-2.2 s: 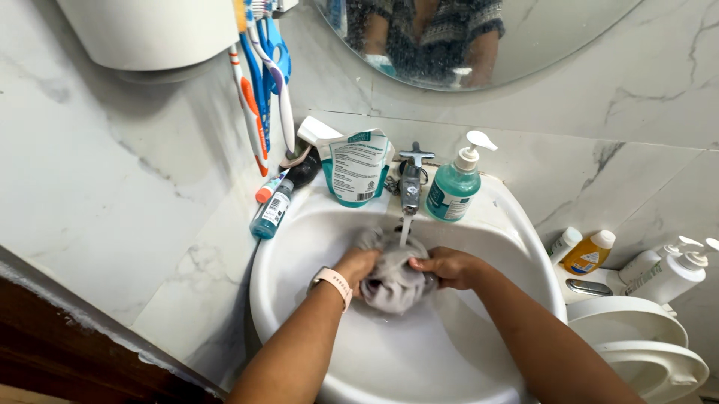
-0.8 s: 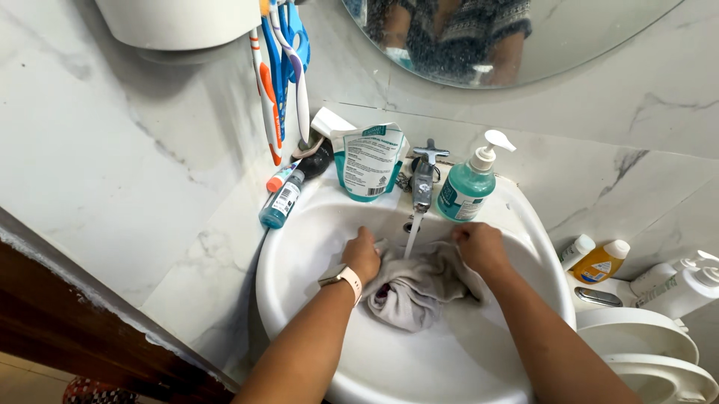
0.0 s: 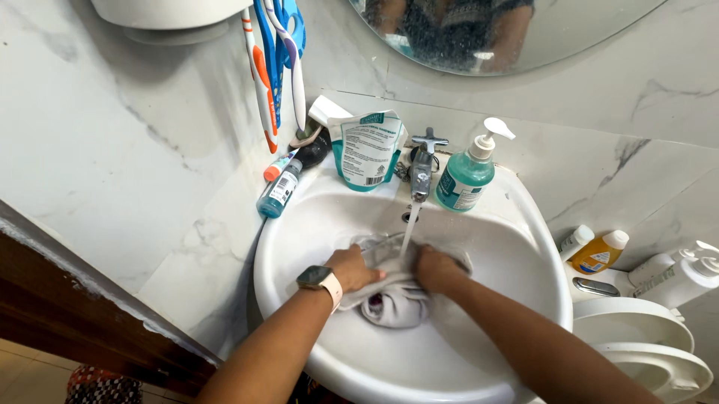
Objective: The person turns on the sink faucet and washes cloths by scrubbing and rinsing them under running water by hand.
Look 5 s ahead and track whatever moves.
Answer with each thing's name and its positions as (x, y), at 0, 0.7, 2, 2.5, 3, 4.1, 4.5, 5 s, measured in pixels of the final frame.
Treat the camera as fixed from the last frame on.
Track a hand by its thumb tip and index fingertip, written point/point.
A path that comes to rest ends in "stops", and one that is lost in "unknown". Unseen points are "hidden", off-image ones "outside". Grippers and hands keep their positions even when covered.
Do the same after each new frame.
gray washcloth: (399, 267) (401, 269) (384, 273) (381, 275) (377, 275) (386, 272) (383, 269) (380, 265)
left hand: (383, 273)/(354, 254) (398, 305)/(394, 292) (384, 233)/(389, 231) (376, 233)/(387, 237) (379, 231)/(387, 235) (379, 229)/(386, 232) (385, 238)/(387, 236) (378, 230)/(388, 230)
right hand: (419, 265)/(422, 258) (430, 279)/(434, 281) (384, 246)/(392, 241) (380, 254)/(386, 248) (386, 261)/(385, 250) (389, 246)/(397, 243) (398, 232)/(400, 237) (384, 243)/(391, 237)

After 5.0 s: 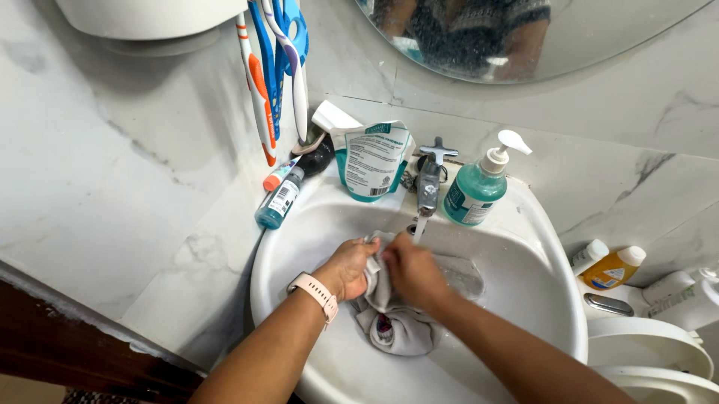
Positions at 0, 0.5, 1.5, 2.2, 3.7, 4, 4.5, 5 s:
gray washcloth: (382, 277) (383, 276) (382, 283) (377, 283) (388, 270) (393, 271) (392, 262) (404, 264)
left hand: (380, 240)/(391, 240) (381, 239)/(390, 240) (360, 256)/(348, 252) (357, 253)/(355, 250) (380, 236)/(393, 245) (386, 239)/(395, 247) (382, 233)/(390, 240) (399, 244)/(405, 242)
right hand: (386, 255)/(393, 248) (393, 249)/(401, 247) (434, 275)/(433, 256) (396, 266)/(400, 265) (391, 250)/(392, 241) (398, 252)/(397, 239) (393, 249)/(400, 235) (407, 238)/(414, 233)

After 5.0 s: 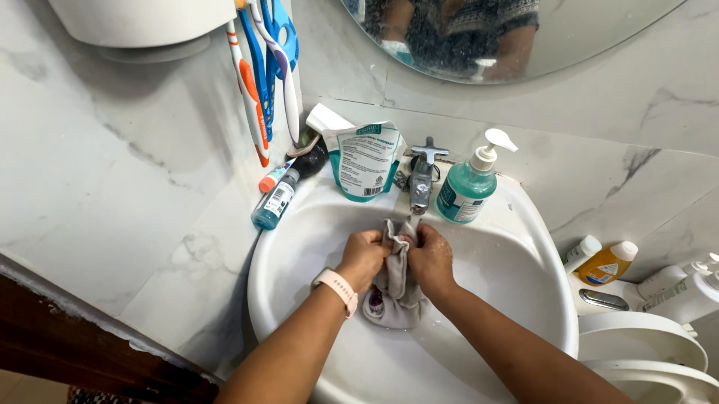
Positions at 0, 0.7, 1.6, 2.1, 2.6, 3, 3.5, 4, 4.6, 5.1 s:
gray washcloth: (399, 263) (390, 262) (393, 267) (389, 265) (383, 250) (387, 264) (389, 260) (383, 257) (387, 257) (389, 264)
left hand: (393, 243)/(399, 241) (384, 228)/(380, 242) (379, 227)/(394, 229) (369, 220)/(402, 241) (353, 222)/(377, 226) (382, 228)/(397, 235) (381, 230)/(397, 239) (369, 223)/(389, 232) (393, 245)/(390, 229) (363, 213)/(377, 232)
right hand: (401, 237)/(408, 231) (399, 243)/(397, 235) (401, 238)/(398, 233) (420, 224)/(412, 224) (407, 235)/(404, 236) (401, 238)/(405, 238) (400, 251)/(405, 238) (409, 242)/(412, 249) (394, 244)/(393, 255) (401, 236)/(397, 249)

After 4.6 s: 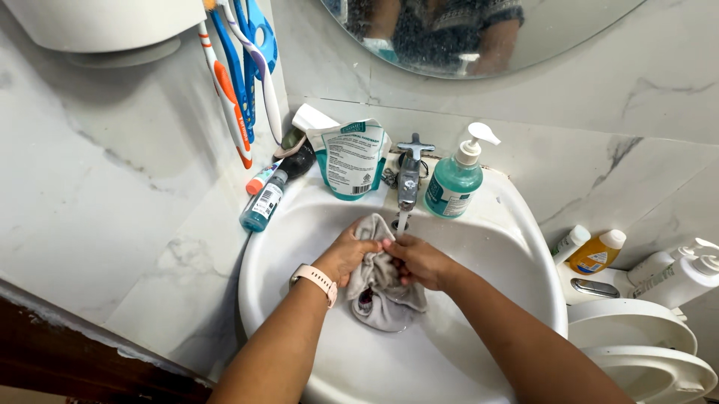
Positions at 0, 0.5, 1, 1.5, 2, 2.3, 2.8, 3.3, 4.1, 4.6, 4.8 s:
gray washcloth: (376, 254) (379, 260) (391, 244) (386, 250) (369, 230) (344, 238) (328, 240) stops
pale gray cloth with magenta patch: (383, 309) (383, 309) (383, 309) (383, 309) (383, 309) (387, 297) (391, 286) (378, 272) (379, 277) (381, 281) (379, 261)
left hand: (382, 241)/(380, 226) (352, 211)/(367, 229) (410, 274)/(408, 260) (411, 279)/(397, 265) (374, 251)/(357, 233) (351, 257)/(315, 215) (388, 275)/(377, 269) (382, 247)/(390, 224) (370, 237)/(378, 222) (386, 239)/(380, 244) (383, 220)/(377, 226)
right hand: (385, 240)/(384, 251) (391, 232)/(388, 246) (400, 222)/(389, 215) (388, 235)/(391, 240) (390, 220)/(397, 241) (393, 261)/(396, 254) (408, 237)/(413, 242) (397, 250)/(397, 251) (407, 239)/(409, 243) (405, 244)/(409, 247) (402, 225)/(404, 220)

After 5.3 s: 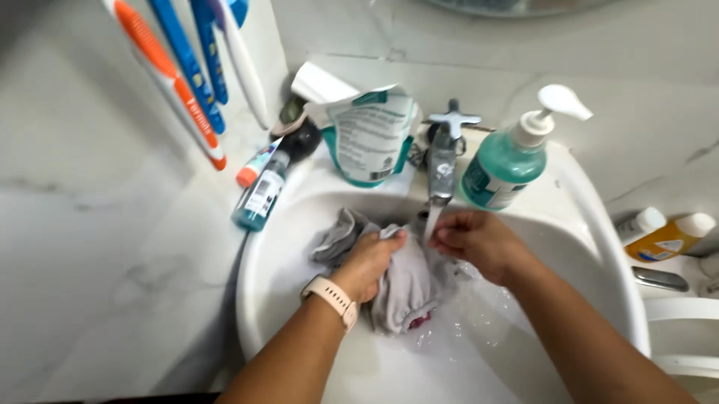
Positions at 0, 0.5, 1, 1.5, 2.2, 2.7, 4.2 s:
pale gray cloth with magenta patch: (404, 285) (402, 295) (389, 309) (395, 302) (390, 309) (393, 308) (386, 309)
left hand: (404, 230)/(411, 238) (387, 233)/(406, 241) (384, 236)/(404, 242) (391, 239)/(409, 245) (397, 270)/(408, 250) stops
right hand: (441, 232)/(434, 230) (404, 249)/(406, 246) (398, 255)/(399, 251) (420, 244)/(422, 239) (405, 258)/(405, 249) (412, 249)/(412, 243) (409, 254)/(408, 251)

